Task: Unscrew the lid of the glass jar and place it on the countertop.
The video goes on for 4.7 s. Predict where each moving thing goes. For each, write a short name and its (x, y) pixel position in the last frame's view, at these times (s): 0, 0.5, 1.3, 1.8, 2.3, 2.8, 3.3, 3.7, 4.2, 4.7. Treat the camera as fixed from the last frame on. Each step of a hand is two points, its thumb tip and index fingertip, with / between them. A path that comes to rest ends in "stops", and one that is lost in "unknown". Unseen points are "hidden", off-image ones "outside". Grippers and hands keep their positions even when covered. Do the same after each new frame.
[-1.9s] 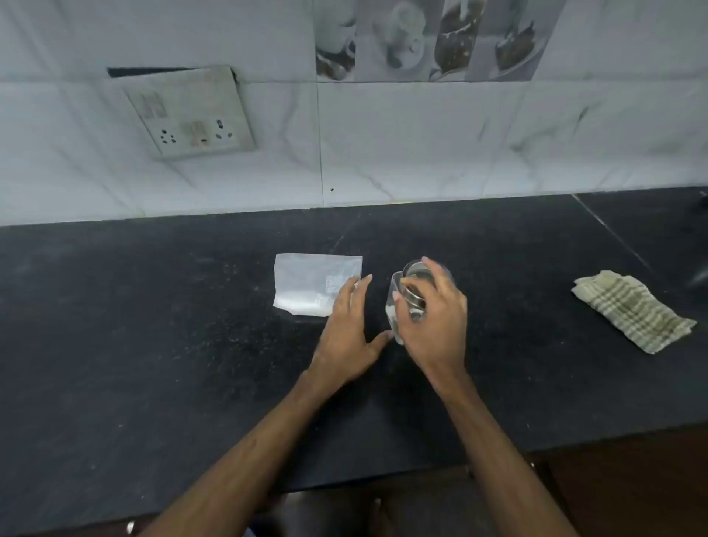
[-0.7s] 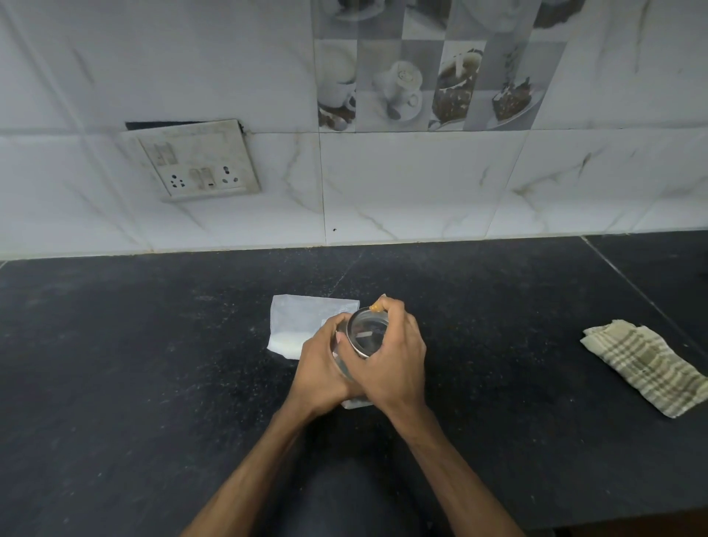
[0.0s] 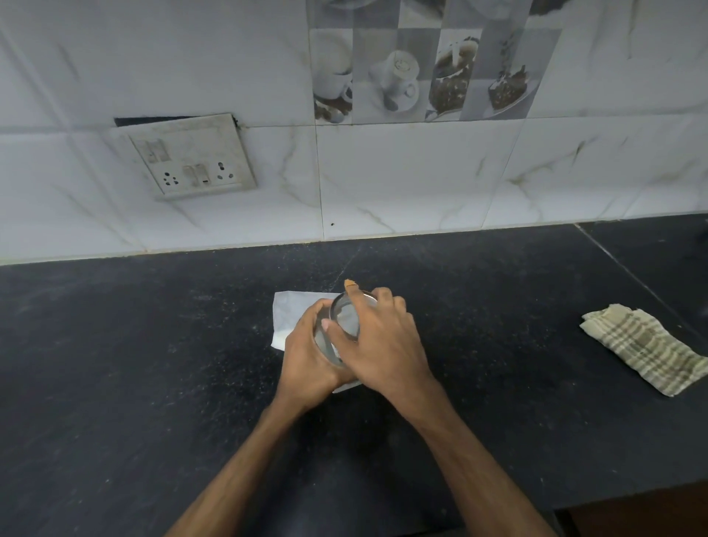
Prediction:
clear square glass jar: (341, 344) (335, 351) (331, 355) (335, 353) (341, 352) (335, 354) (323, 358) stops
round metal-rimmed jar lid: (354, 316) (345, 321) (339, 325) (343, 323) (350, 325) (341, 324) (328, 325) stops
left hand: (371, 363)/(347, 304) (360, 377)/(336, 310) (359, 377)/(331, 311) (360, 377)/(331, 311) (367, 380)/(340, 312) (359, 379)/(333, 317) (354, 380)/(321, 316) stops
right hand: (326, 317)/(350, 273) (318, 330)/(330, 285) (324, 351)/(325, 293) (326, 355)/(333, 276) (332, 352)/(342, 278) (313, 343)/(334, 269) (293, 362)/(324, 271) (300, 351)/(323, 272) (309, 351)/(317, 286) (312, 351)/(314, 289)

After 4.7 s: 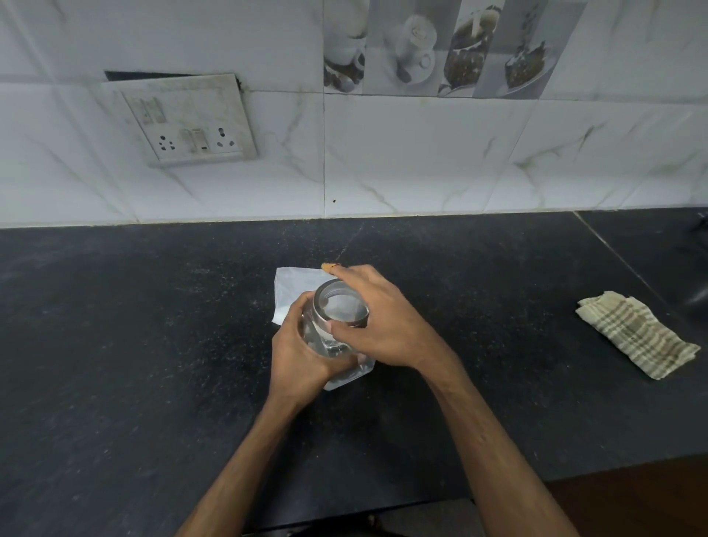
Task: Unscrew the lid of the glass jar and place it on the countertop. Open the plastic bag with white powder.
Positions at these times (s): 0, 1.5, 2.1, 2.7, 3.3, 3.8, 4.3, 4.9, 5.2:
clear square glass jar: (336, 338) (342, 341) (346, 347) (347, 355) (351, 349) (363, 347) (375, 342) (371, 339) (364, 334)
round metal-rimmed jar lid: (342, 304) (341, 308) (351, 319) (356, 328) (416, 297) (443, 329) (444, 327) (435, 317) (435, 317)
plastic zip bag of white powder: (303, 288) (303, 288) (303, 288) (303, 288) (303, 288) (303, 288) (303, 288) (303, 288) (317, 293)
left hand: (366, 360)/(333, 295) (360, 365)/(333, 299) (369, 375)/(336, 301) (373, 382)/(342, 306) (372, 377)/(333, 310) (383, 376)/(349, 311) (394, 372)/(359, 308) (388, 370)/(353, 308) (381, 363)/(351, 303)
right hand: (324, 325)/(326, 263) (332, 334)/(341, 270) (350, 356)/(335, 297) (347, 361)/(332, 308) (389, 335)/(398, 279) (416, 350)/(442, 346) (415, 356)/(437, 349) (380, 268)/(384, 264) (353, 268)/(357, 270)

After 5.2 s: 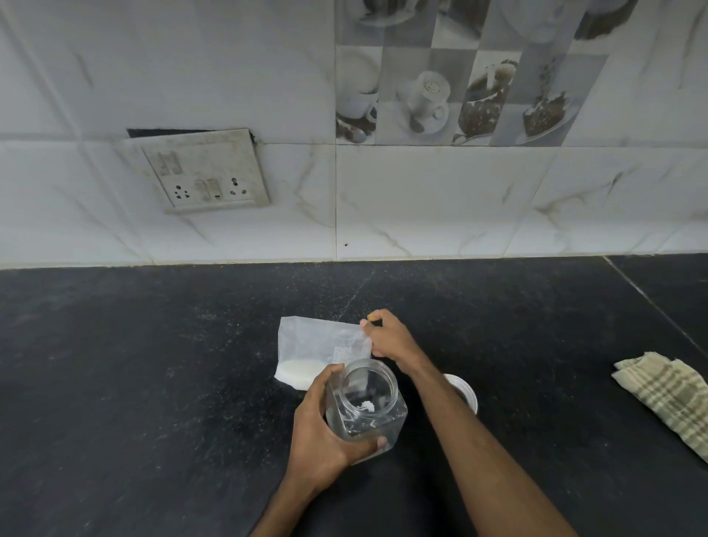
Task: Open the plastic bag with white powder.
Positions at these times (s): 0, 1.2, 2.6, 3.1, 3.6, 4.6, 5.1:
plastic zip bag of white powder: (322, 350) (313, 279) (269, 343) (274, 334) (273, 332) (269, 320) (262, 331)
left hand: (386, 442)/(355, 370) (333, 394)/(305, 350) (249, 235)/(245, 229) (248, 235)/(238, 231) (243, 233)/(233, 233) (206, 212)/(194, 213) (193, 215)/(181, 218)
right hand: (361, 322)/(366, 323) (323, 268)/(330, 262) (257, 251)/(265, 238) (246, 259)/(263, 245) (288, 279)/(302, 267) (336, 289)/(340, 272) (347, 313)/(357, 285)

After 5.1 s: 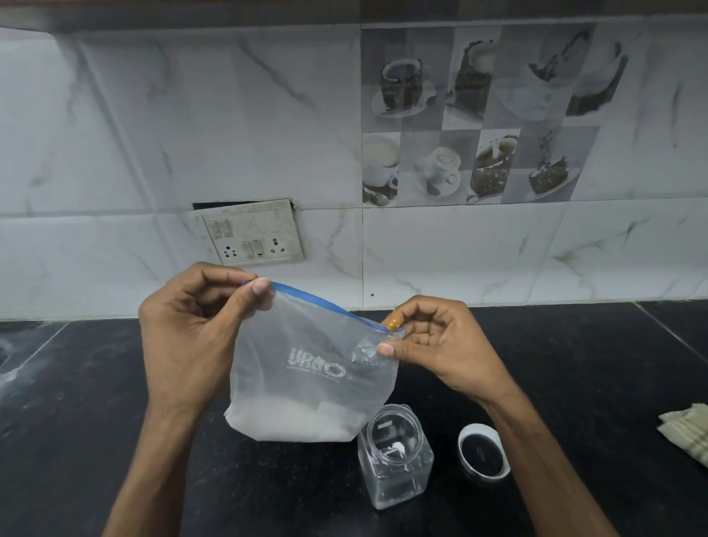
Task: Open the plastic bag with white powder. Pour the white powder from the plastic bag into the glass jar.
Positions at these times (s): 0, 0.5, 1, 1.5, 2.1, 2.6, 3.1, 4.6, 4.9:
plastic zip bag of white powder: (313, 367) (297, 358) (308, 360) (344, 354) (323, 336) (315, 325) (335, 333) (460, 376) (461, 387)
left hand: (264, 276)/(255, 278) (243, 276)/(233, 275) (228, 290)/(231, 278) (309, 332)/(310, 321) (316, 286)/(314, 282) (278, 293)/(279, 284) (289, 314)/(290, 309) (395, 399)/(399, 394) (392, 406)/(397, 403)
right hand: (379, 354)/(388, 330) (373, 333)/(377, 315) (365, 305)/(371, 297) (362, 281)/(367, 276) (375, 370)/(368, 341) (394, 346)/(389, 335) (411, 337)/(407, 328) (530, 339)/(556, 318) (530, 354)/(536, 349)

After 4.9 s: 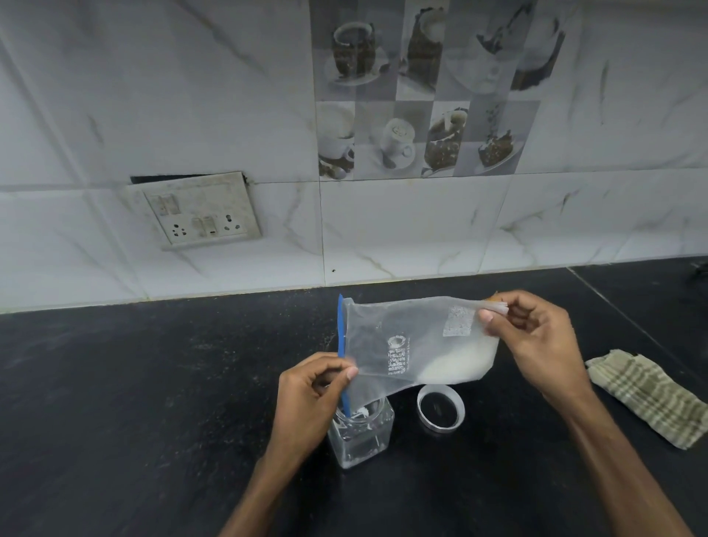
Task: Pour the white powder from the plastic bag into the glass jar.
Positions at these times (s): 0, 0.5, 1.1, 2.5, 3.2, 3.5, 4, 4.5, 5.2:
plastic zip bag of white powder: (417, 347) (411, 345) (412, 339) (402, 336) (397, 336) (394, 334) (393, 334) (392, 334) (383, 333)
left hand: (354, 371)/(358, 367) (358, 383)/(355, 366) (352, 380)/(358, 373) (350, 390)/(352, 391) (345, 391)/(352, 388) (347, 390)/(353, 386) (348, 389)/(351, 380) stops
right hand: (478, 311)/(482, 306) (471, 326)/(472, 314) (486, 303)/(478, 284) (468, 291)/(483, 287) (467, 294)/(477, 289) (462, 293)/(473, 284) (460, 289)/(471, 281) (461, 284)/(471, 279) (449, 282)/(460, 275)

